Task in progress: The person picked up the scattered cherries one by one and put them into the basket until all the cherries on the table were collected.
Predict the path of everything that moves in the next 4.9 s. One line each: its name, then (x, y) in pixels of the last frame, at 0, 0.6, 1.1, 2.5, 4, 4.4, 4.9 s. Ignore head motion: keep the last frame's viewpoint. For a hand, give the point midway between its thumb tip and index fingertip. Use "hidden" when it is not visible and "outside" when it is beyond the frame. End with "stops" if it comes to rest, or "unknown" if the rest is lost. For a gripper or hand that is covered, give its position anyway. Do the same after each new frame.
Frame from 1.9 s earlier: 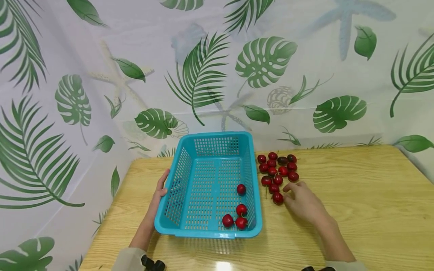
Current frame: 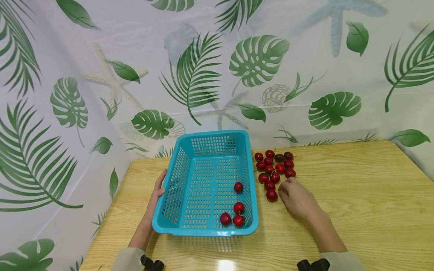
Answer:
red cherry: (272, 196) (275, 194) (278, 189) (262, 175) (232, 214) stops
right hand: (281, 188) (283, 185) (283, 183) (272, 173) (242, 206) (242, 209) (240, 205)

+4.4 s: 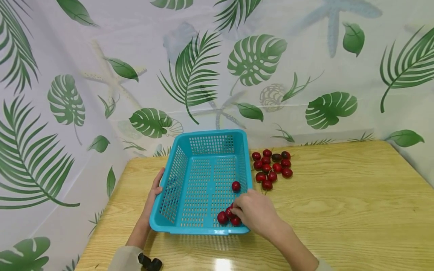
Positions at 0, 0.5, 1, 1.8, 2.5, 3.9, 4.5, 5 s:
right hand: (240, 207) (238, 203) (237, 196) (289, 175) (287, 179) (277, 181) (272, 182) (265, 189)

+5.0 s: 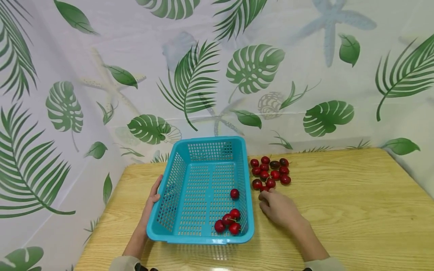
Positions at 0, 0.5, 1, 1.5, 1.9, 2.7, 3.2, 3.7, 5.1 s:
red cherry: (264, 190) (264, 188) (270, 187) (270, 179) (259, 178) (225, 206) (219, 212) (219, 218) (217, 214)
right hand: (264, 196) (267, 195) (273, 192) (271, 181) (261, 182) (233, 212) (223, 219) (224, 224) (270, 181)

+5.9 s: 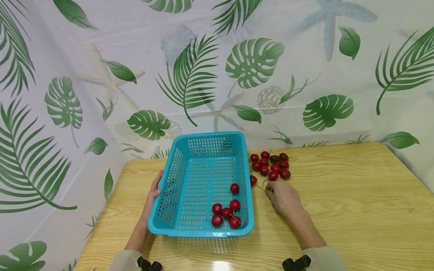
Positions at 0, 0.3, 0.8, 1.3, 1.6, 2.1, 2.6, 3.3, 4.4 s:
red cherry: (253, 181) (253, 180) (256, 173) (257, 160) (251, 159) (243, 162) (229, 188) (234, 203) hidden
right hand: (269, 187) (271, 187) (271, 181) (271, 172) (267, 172) (261, 174) (247, 191) (241, 208) (239, 209)

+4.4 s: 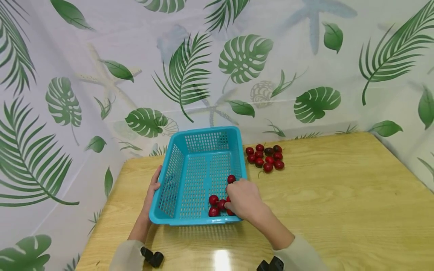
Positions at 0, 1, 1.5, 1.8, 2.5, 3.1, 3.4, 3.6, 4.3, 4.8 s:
right hand: (236, 198) (232, 190) (232, 189) (233, 188) (240, 176) (271, 165) (274, 165) (276, 166) (273, 164) (279, 168)

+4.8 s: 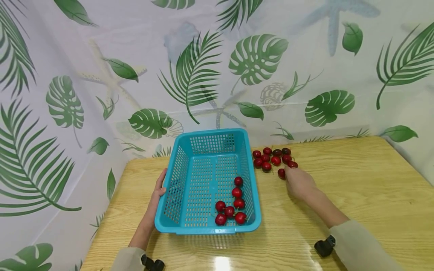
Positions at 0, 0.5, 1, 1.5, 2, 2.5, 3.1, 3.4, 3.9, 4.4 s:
red cherry: (282, 173) (284, 177) (278, 164) (262, 160) (234, 172) (215, 189) (223, 194) (225, 196) stops
right hand: (288, 173) (290, 177) (286, 170) (268, 163) (247, 174) (233, 188) (238, 189) stops

